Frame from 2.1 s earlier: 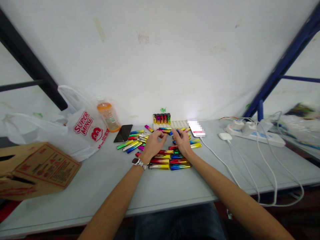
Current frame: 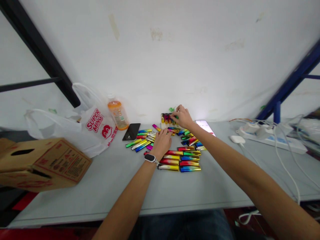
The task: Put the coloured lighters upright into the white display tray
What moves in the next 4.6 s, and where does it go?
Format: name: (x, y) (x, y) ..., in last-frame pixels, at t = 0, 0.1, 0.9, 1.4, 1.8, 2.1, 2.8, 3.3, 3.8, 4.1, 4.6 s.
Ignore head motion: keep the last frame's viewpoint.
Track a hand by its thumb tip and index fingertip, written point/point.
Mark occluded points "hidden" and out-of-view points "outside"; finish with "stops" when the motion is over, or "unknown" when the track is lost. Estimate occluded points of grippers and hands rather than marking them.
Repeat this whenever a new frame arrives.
green and gold lighter: hidden hidden hidden hidden (175, 132) (180, 131) (183, 130) (189, 132) (191, 133) (190, 133) (184, 126)
left hand: (170, 138)/(173, 134) (170, 138)/(173, 133) (171, 137)/(174, 132) (171, 138)/(173, 133) (171, 139)/(174, 138) (176, 137)/(178, 135) (185, 140)/(180, 138) (182, 138)/(180, 142) (183, 139)/(181, 143) (182, 139)/(180, 143) (179, 138)/(178, 142)
right hand: (172, 117)/(171, 116) (172, 116)/(171, 115) (174, 117)/(173, 116) (176, 120)/(173, 115) (182, 124)/(179, 120) (185, 127)/(183, 128) (183, 131)/(186, 133) (186, 128)/(190, 138) (186, 130)/(191, 141) (186, 129)/(188, 137) (185, 122)/(180, 126)

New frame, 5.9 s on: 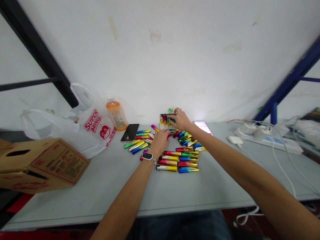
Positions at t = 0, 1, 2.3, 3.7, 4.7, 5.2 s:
purple-red and gold lighter: (171, 133) (183, 134) (185, 133) (176, 120) stops
magenta and gold lighter: hidden hidden hidden (175, 134) (182, 134) (185, 135)
left hand: (167, 137)/(170, 134) (178, 136)/(179, 134) (179, 141)/(178, 141) (174, 136)/(175, 135) (174, 131)/(174, 134) (178, 137)/(178, 141)
right hand: (169, 121)/(167, 116) (182, 130)/(183, 138) (188, 124)/(179, 128) (176, 119)/(174, 115) (180, 127)/(178, 138) unknown

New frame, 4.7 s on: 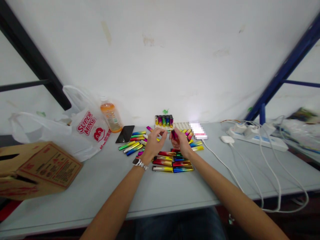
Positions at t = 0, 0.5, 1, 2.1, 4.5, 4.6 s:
magenta and gold lighter: (174, 135) (178, 135) (180, 136) (168, 122) stops
red and gold lighter: hidden hidden hidden (167, 149) (180, 136) (179, 134)
left hand: (167, 132)/(167, 135) (171, 138)/(171, 142) (174, 145)/(175, 144) (166, 149)/(168, 149) (176, 141)/(175, 139) (176, 142)/(176, 139)

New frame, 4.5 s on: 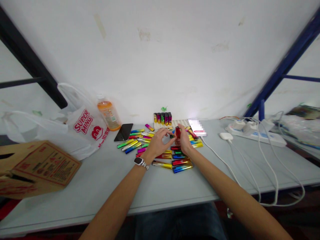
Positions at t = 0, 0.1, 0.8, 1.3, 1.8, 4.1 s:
red and gold lighter: (178, 133) (178, 131) (175, 123) (170, 120) stops
green and gold lighter: hidden hidden (174, 135) (172, 133) (171, 133) (181, 130)

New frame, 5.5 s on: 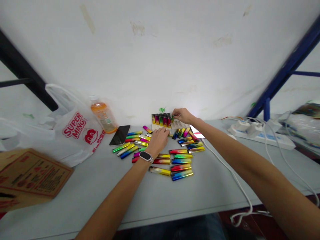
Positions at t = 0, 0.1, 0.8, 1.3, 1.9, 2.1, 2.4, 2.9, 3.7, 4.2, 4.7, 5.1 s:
blue and gold lighter: hidden hidden (164, 130) (167, 131) (184, 134) (185, 137) (186, 137) (187, 137) (180, 118) (176, 116) (175, 118) (174, 118)
left hand: (166, 136)/(169, 136) (167, 135)/(171, 133) (168, 132)/(167, 127) (168, 132)/(164, 131) (171, 137)/(169, 142) (172, 138)/(170, 144) (173, 139)/(171, 144) (174, 139)/(172, 143) (171, 139)/(175, 136) (169, 140)/(173, 138) stops
right hand: (175, 117)/(172, 116) (173, 116)/(171, 115) (176, 121)/(170, 112) (174, 126)/(173, 133) (185, 126)/(179, 133) (185, 127)/(183, 139) (186, 127)/(182, 139) (187, 128)/(185, 138) (180, 118)/(179, 115) (175, 116)/(174, 115) (177, 121)/(173, 112) (175, 121)/(171, 114)

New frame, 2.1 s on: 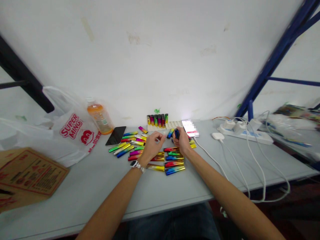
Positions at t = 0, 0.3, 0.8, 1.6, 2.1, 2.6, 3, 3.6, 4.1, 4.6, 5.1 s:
blue and gold lighter: (177, 134) (177, 133) (178, 134) (173, 118) (169, 117) stops
blue and gold lighter: (170, 134) (170, 134) (170, 134) (170, 134) (166, 135) (165, 136) (165, 136) (164, 137) (163, 138) (171, 127) (176, 131)
left hand: (165, 135)/(164, 141) (166, 137)/(165, 142) (167, 137)/(166, 140) (165, 137)/(169, 135) (163, 139)/(167, 136) (162, 140)/(166, 137) (162, 139)/(165, 137) (161, 141)/(162, 138) (160, 142)/(162, 138) (154, 137)/(155, 134) (163, 140)/(165, 139)
right hand: (176, 125)/(175, 136) (177, 125)/(174, 136) (178, 126)/(177, 135) (173, 118)/(172, 115) (169, 116)/(168, 116) (171, 121)/(166, 113) (168, 121)/(165, 114) (173, 124)/(167, 112) (166, 139)/(164, 136) (167, 129)/(169, 131) (170, 129)/(174, 137)

